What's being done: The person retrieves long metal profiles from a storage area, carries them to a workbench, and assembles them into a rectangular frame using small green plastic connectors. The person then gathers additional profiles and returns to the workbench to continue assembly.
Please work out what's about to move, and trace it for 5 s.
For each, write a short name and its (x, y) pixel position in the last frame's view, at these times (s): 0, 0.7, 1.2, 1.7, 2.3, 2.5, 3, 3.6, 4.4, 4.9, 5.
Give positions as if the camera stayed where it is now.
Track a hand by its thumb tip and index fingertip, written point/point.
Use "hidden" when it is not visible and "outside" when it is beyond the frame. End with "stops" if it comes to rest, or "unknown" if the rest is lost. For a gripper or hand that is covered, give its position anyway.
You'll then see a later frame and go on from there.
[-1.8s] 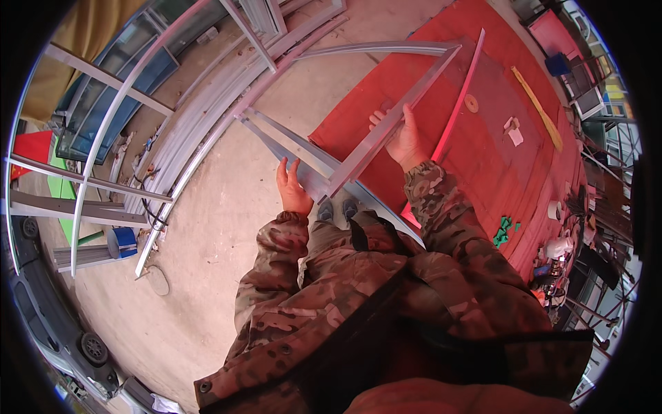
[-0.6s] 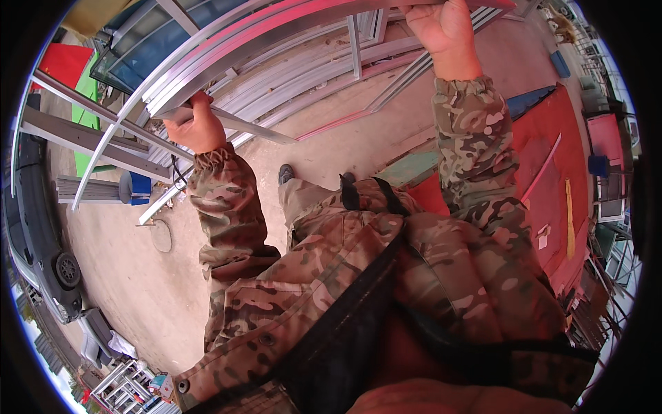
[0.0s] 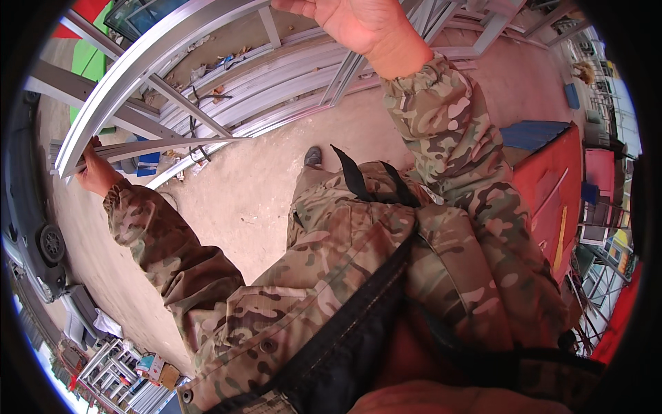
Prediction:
rectangular aluminum window frame: (212, 72) (207, 62) (219, 51) (240, 35) (240, 35) (240, 35) (240, 35) (240, 35) hidden hidden hidden
left hand: (86, 141)/(87, 139) (100, 111)/(97, 115) (102, 81)/(97, 88) (249, 115)/(238, 110) (376, 226)/(372, 223) (366, 233)/(363, 229) (412, 353)/(412, 350) (373, 329)/(370, 327) (377, 394)/(376, 391) (363, 397)/(362, 395) (362, 402)/(361, 401)
right hand: outside (425, 144)/(418, 146) (407, 178)/(400, 180) (387, 223)/(380, 221) (363, 338)/(361, 333) (359, 350)/(357, 345) (346, 372)/(345, 369) (359, 395)/(355, 393) (320, 406)/(320, 404) outside outside

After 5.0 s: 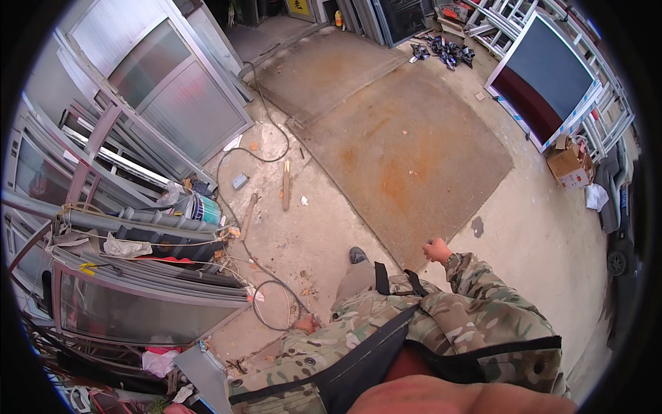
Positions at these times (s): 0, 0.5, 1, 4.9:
left hand: (309, 311)/(314, 318) (274, 148)/(276, 158) (265, 115)/(266, 123) (138, 69)/(140, 70)
right hand: (426, 247)/(425, 251) (413, 162)/(413, 166) (330, 28)/(330, 32) (145, 49)/(146, 48)

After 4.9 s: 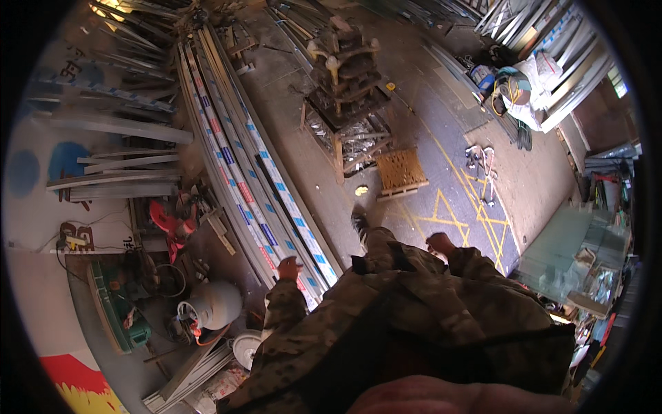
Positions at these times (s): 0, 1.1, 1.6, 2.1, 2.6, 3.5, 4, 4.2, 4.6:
left hand: (294, 259)/(296, 259) (223, 168)/(226, 166) (222, 127)/(220, 131) (210, 88)/(213, 90) (209, 44)/(214, 44) (238, 32)/(240, 34) (240, 11)/(241, 14) (238, 15)/(240, 17) (235, 18)/(236, 20)
right hand: (427, 241)/(427, 248) outside outside outside outside outside outside outside outside

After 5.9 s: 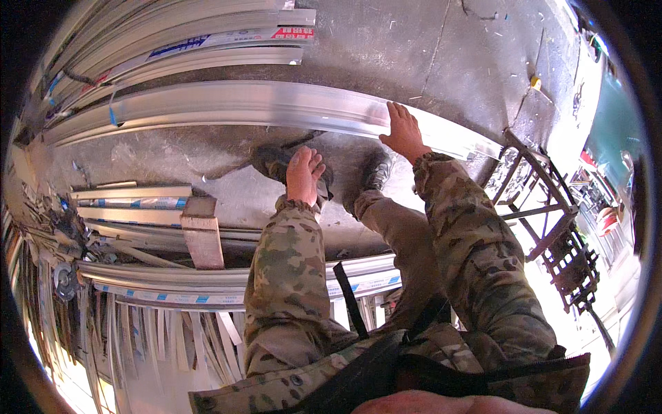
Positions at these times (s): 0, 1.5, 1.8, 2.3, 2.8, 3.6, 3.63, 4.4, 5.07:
bundle of long aluminum profiles: (290, 106) (288, 126) (291, 131) (262, 132) (248, 137) (303, 267) (315, 274) hidden hidden
left hand: (304, 151)/(309, 151) (270, 137)/(287, 128) (285, 132)/(299, 125) (293, 139)/(306, 128) (294, 158)/(308, 141) (322, 352)/(368, 330) (332, 364)/(384, 350) unknown
right hand: (384, 137)/(391, 105) (363, 152)/(365, 119) (349, 141)/(360, 112) (348, 145)/(357, 121) (369, 169)/(373, 142) (478, 369)/(512, 313) (489, 376)/(529, 318) unknown

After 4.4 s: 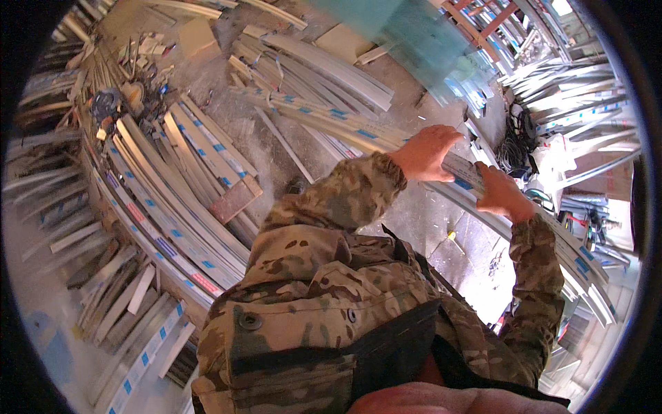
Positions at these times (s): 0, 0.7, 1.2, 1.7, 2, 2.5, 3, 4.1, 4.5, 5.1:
bundle of long aluminum profiles: (440, 168) (472, 69) outside (624, 191) (596, 227) (603, 190) (600, 195) (617, 221) (607, 248) (584, 314)
left hand: (451, 178)/(456, 142) (413, 67)/(422, 36) unknown
right hand: (483, 202)/(480, 165) (454, 145)/(467, 121) unknown

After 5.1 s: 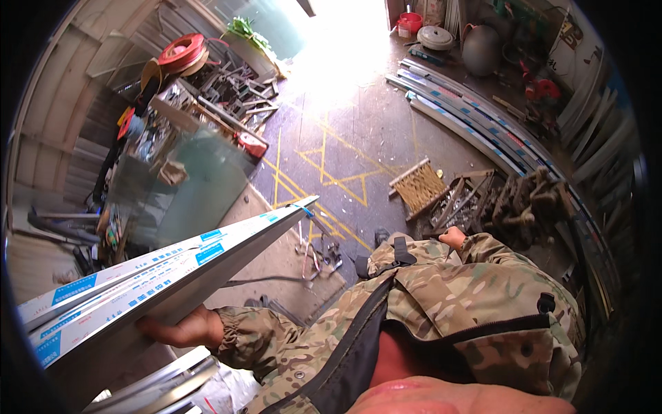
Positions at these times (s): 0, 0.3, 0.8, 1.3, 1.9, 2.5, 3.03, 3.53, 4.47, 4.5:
bundle of long aluminum profiles: (160, 288) (147, 113) (193, 4) outside outside outside outside outside hidden hidden
left hand: (138, 324)/(128, 291) (118, 150)/(121, 139) (186, 15)/(171, 18) outside outside outside outside outside (405, 34)/(402, 35) (408, 37)/(406, 38)
right hand: (441, 238)/(445, 240) (391, 147)/(394, 151) (361, 105)/(364, 111) (342, 30)/(345, 35) outside/(357, 2) outside outside outside (309, 45)/(308, 45) (309, 45)/(308, 44)

